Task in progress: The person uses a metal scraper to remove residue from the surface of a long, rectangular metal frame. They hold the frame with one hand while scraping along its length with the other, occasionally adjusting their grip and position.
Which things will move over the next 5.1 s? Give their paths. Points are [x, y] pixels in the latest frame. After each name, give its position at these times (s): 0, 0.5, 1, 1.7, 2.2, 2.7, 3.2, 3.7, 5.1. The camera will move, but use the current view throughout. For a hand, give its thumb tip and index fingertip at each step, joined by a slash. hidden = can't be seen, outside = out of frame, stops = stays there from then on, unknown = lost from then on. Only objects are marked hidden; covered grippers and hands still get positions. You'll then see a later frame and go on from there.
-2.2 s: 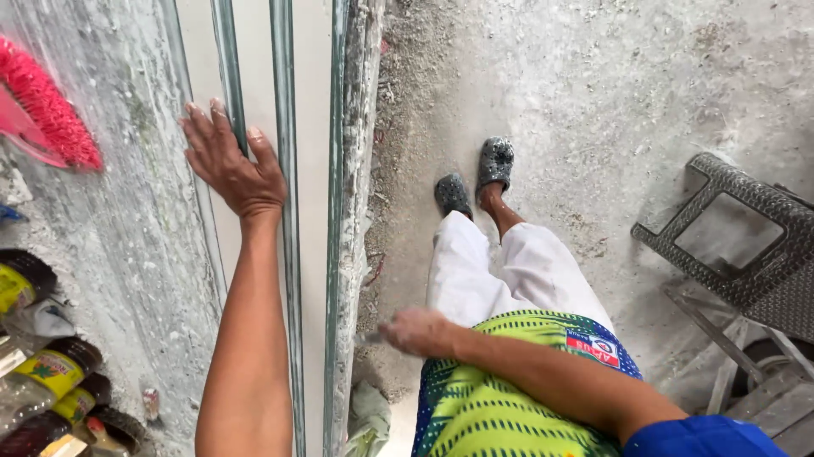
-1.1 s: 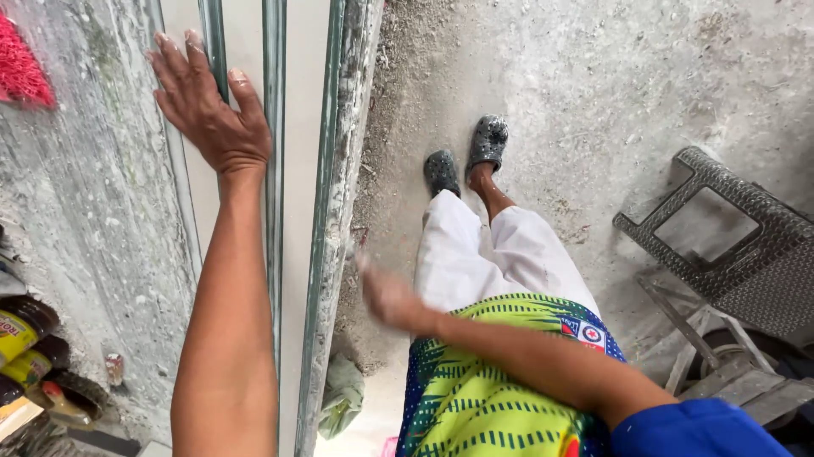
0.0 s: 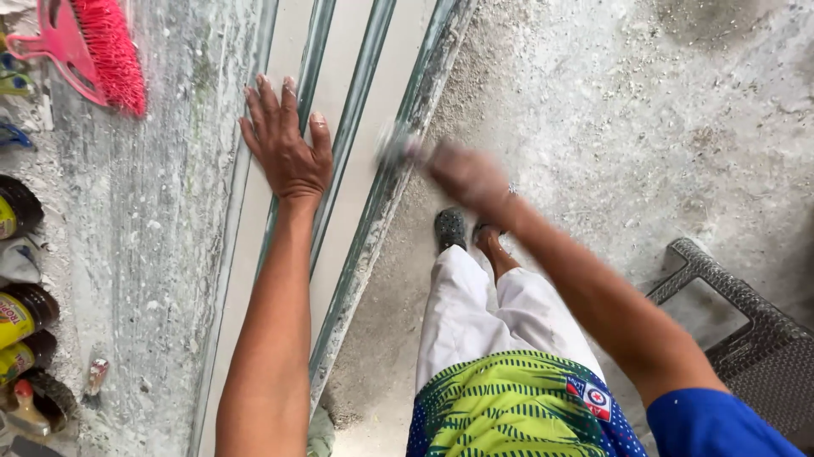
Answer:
small metal scraper: [404, 150] [391, 203] outside [447, 76] outside [467, 100] [401, 141] [454, 15] [438, 13]
right hand: [423, 160]/[425, 153] [384, 229]/[385, 204] outside [478, 92]/[424, 83] outside [468, 77]/[462, 95] [415, 148]/[396, 139] [469, 22]/[449, 14] [466, 25]/outside

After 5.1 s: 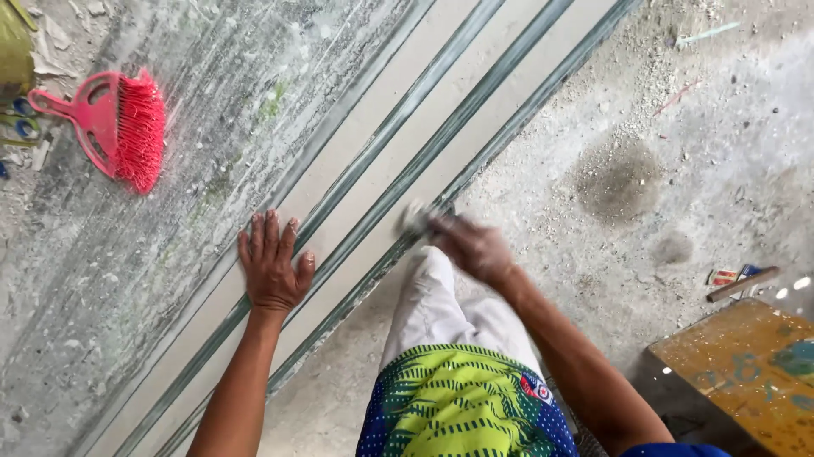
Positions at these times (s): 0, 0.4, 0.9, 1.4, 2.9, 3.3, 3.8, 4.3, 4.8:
small metal scraper: [425, 221] [460, 182] [505, 125] [444, 203] [563, 64] [482, 157] [489, 149] [552, 72] outside
left hand: [306, 248]/[292, 216] [310, 246]/[292, 213] [386, 139]/[355, 104] [387, 122]/[352, 93] [392, 125]/[354, 94] [388, 121]/[349, 92] [388, 124]/[350, 95] [391, 125]/[354, 95] [388, 119]/[351, 89]
right hand: [441, 234]/[434, 212] [478, 197]/[469, 182] [508, 158]/[509, 133] [463, 211]/[447, 200] [577, 81]/[558, 73] [506, 177]/[493, 158] [514, 164]/[498, 143] [568, 90]/[561, 74] [633, 21]/[617, 12]

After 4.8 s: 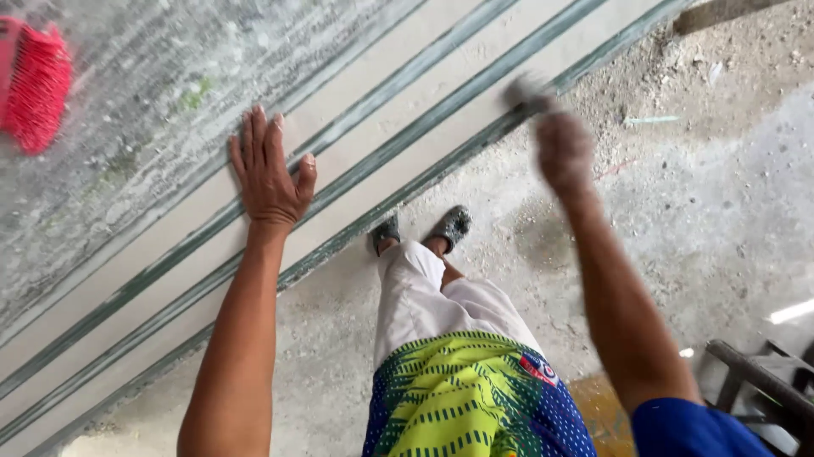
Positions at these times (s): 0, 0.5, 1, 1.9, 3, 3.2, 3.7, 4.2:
small metal scraper: [533, 98] [549, 86] [584, 75] [511, 119] [629, 38] [613, 59] [566, 119] [404, 234]
left hand: [307, 154]/[277, 116] [312, 157]/[281, 119] [436, 85]/[415, 34] [484, 75]/[466, 23] [480, 76]/[461, 26] [476, 81]/[456, 32] [478, 74]/[460, 23] [482, 73]/[461, 23]
right hand: [544, 125]/[534, 112] [569, 99]/[555, 87] [600, 99]/[599, 68] [538, 138]/[527, 111] [645, 58]/[637, 32] outside [584, 101]/[587, 91] [395, 255]/[408, 235]

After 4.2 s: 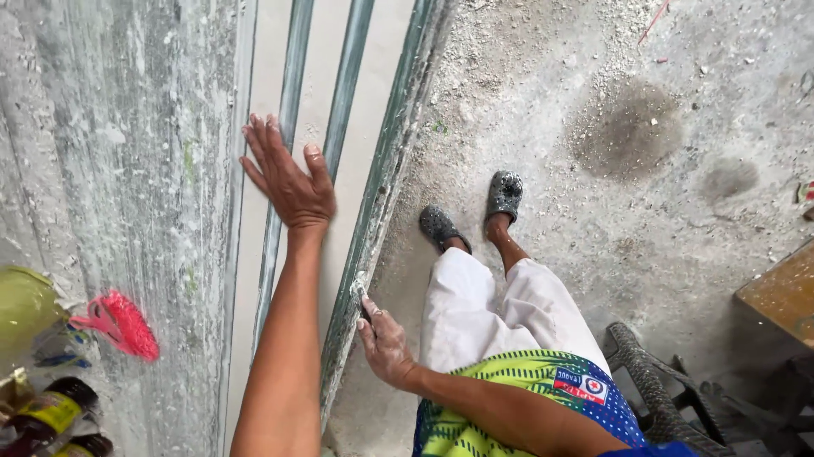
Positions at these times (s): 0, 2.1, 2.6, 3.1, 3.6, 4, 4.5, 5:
small metal scraper: [362, 300] [378, 175] [426, 42] outside outside outside outside outside
left hand: [311, 145]/[269, 117] [305, 156]/[268, 128] [304, 159]/[266, 131] [304, 161]/[265, 132] [297, 154]/[259, 128] [298, 139]/[262, 118] outside outside
right hand: [364, 323]/[366, 299] [412, 160]/[394, 142] [457, 55]/[452, 42] outside outside outside outside outside

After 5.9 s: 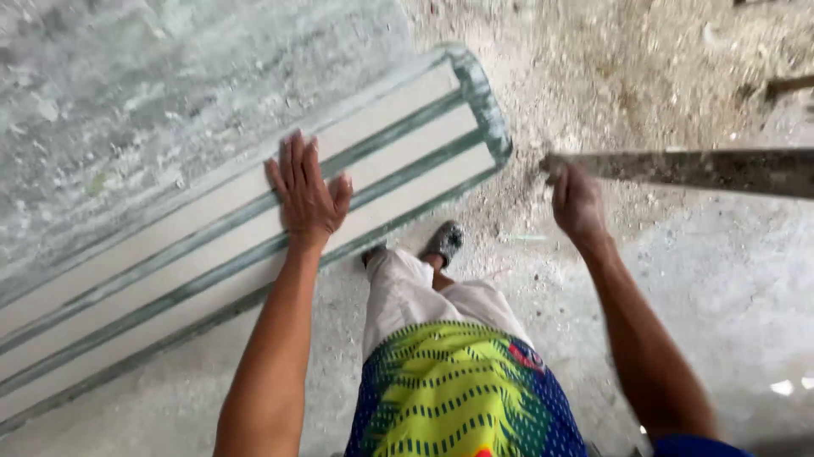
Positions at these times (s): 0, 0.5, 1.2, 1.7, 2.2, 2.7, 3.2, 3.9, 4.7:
small metal scraper: [551, 165] [468, 199] [452, 211] [504, 176] [604, 135] [546, 216] [525, 213] [516, 178] [503, 174]
left hand: [346, 169]/[312, 135] [343, 168]/[307, 135] [342, 167]/[308, 135] [346, 168]/[310, 135] [347, 171]/[314, 138] [370, 194]/[329, 167] [452, 197]/[434, 170] [381, 145]/[343, 116] [380, 151]/[343, 120]
right hand: [537, 191]/[528, 177] [485, 206]/[481, 195] [467, 224]/[461, 217] [486, 206]/[482, 209] [593, 152]/[582, 151] [542, 234]/[536, 236] [526, 220]/[514, 219] [510, 200]/[519, 177] [501, 194]/[501, 171]

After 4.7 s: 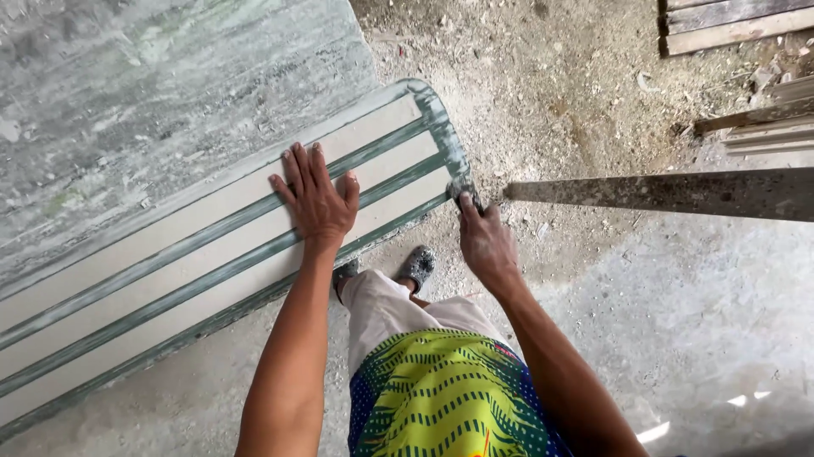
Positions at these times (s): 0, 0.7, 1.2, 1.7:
left hand: [348, 173]/[313, 144] [351, 198]/[313, 167] outside outside
right hand: [461, 212]/[460, 192] [464, 210]/[463, 192] [482, 318]/[473, 302] [265, 360]/[251, 349]

